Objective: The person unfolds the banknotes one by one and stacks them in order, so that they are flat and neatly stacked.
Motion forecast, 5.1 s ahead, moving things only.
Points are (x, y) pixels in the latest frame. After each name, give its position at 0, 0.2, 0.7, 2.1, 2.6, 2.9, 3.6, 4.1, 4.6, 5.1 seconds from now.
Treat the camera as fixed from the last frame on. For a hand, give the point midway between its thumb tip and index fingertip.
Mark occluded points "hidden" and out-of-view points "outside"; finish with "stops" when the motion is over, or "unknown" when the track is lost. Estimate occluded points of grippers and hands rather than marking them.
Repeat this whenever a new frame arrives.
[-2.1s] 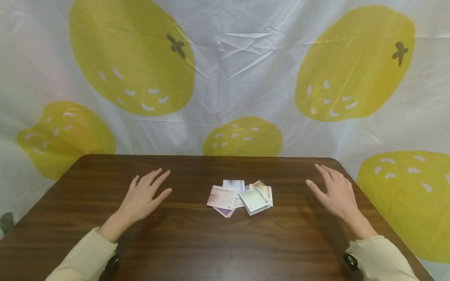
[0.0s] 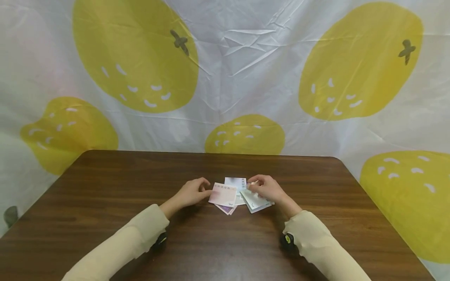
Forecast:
pink 100 banknote: (224, 194) (224, 194) (225, 195) (225, 197) (227, 192) (229, 192) (236, 203) (237, 211) (237, 213) (240, 214)
left hand: (214, 186) (215, 188) (217, 192) (217, 192) (218, 188) (220, 187) (228, 189) (229, 194) (232, 196) (231, 198)
right hand: (249, 183) (245, 185) (239, 187) (239, 191) (240, 186) (243, 185) (250, 194) (251, 200) stops

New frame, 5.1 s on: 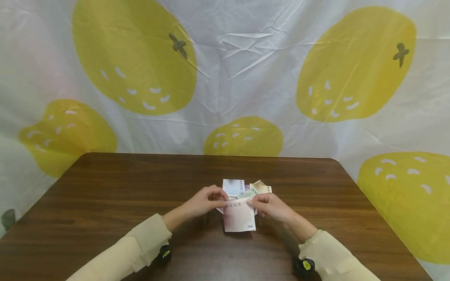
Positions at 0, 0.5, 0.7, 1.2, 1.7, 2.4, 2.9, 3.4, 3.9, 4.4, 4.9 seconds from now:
pink 100 banknote: (239, 215) (240, 216) (238, 217) (236, 220) (235, 230) (236, 236) stops
left hand: (230, 199) (229, 199) (229, 198) (223, 201) (219, 212) (219, 219) (217, 220) (217, 220) (217, 216) (223, 201) (235, 194)
right hand: (252, 202) (254, 201) (255, 200) (258, 200) (258, 208) (259, 217) (259, 220) (259, 221) (261, 213) (268, 198) (269, 194)

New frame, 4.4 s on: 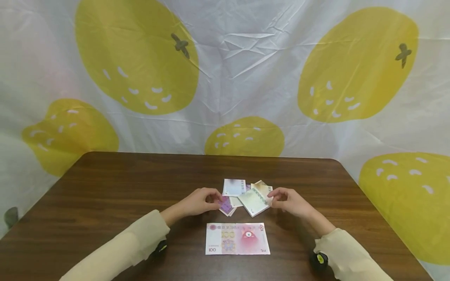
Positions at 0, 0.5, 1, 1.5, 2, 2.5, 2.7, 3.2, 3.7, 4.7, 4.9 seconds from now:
green 50 banknote: (254, 202) (254, 202) (253, 202) (253, 203) (253, 203) (253, 200) (253, 199) (250, 206) (247, 210) (249, 217) (250, 218)
left hand: (224, 200) (236, 194) (241, 194) (243, 194) (242, 195) (241, 196) (239, 197) (238, 200) (240, 194) (237, 200) (235, 200)
right hand: (270, 198) (270, 195) (267, 199) (265, 200) (265, 201) (266, 201) (266, 200) (264, 203) (261, 204) stops

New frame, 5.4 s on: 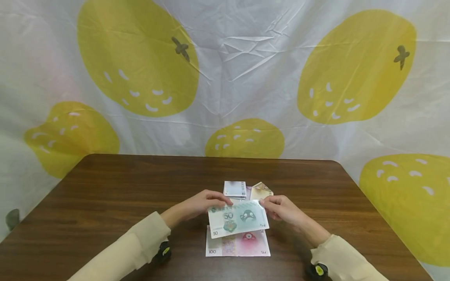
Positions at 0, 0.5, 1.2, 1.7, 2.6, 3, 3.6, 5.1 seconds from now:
green 50 banknote: (238, 218) (239, 219) (238, 232) (237, 237) stops
left hand: (231, 201) (224, 204) (221, 216) (220, 220) (219, 223) (219, 223) (225, 205) (250, 192)
right hand: (261, 203) (263, 204) (261, 214) (260, 220) (259, 223) (259, 224) (268, 203) (270, 194)

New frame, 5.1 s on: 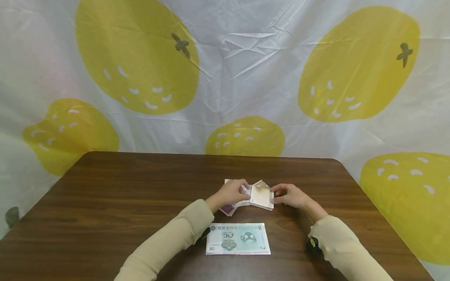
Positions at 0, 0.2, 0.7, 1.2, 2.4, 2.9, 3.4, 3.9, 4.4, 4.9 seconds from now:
beige 20 banknote: (262, 197) (261, 198) (261, 199) (262, 200) (259, 187) (256, 184) (255, 187) (253, 197) (253, 202) (254, 211)
right hand: (271, 193) (271, 193) (271, 195) (273, 196) (269, 189) (267, 188) (266, 189) (264, 195) (265, 197) (263, 199)

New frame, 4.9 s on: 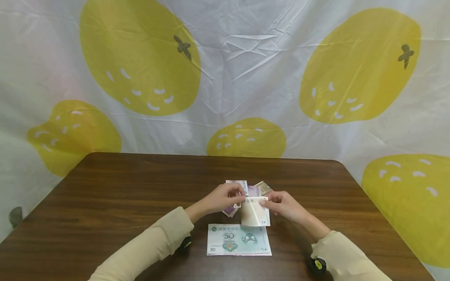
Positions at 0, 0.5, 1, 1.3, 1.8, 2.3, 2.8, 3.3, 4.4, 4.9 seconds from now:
beige 20 banknote: (255, 212) (251, 213) (245, 218) (243, 225) (243, 226) (238, 232) (238, 236) stops
left hand: (246, 196) (243, 195) (239, 200) (237, 206) (229, 210) (224, 214) (223, 218) (221, 219) (221, 221) (223, 208)
right hand: (264, 200) (266, 200) (264, 199) (261, 204) (262, 207) (260, 213) (260, 218) (259, 220) (259, 222) (263, 210)

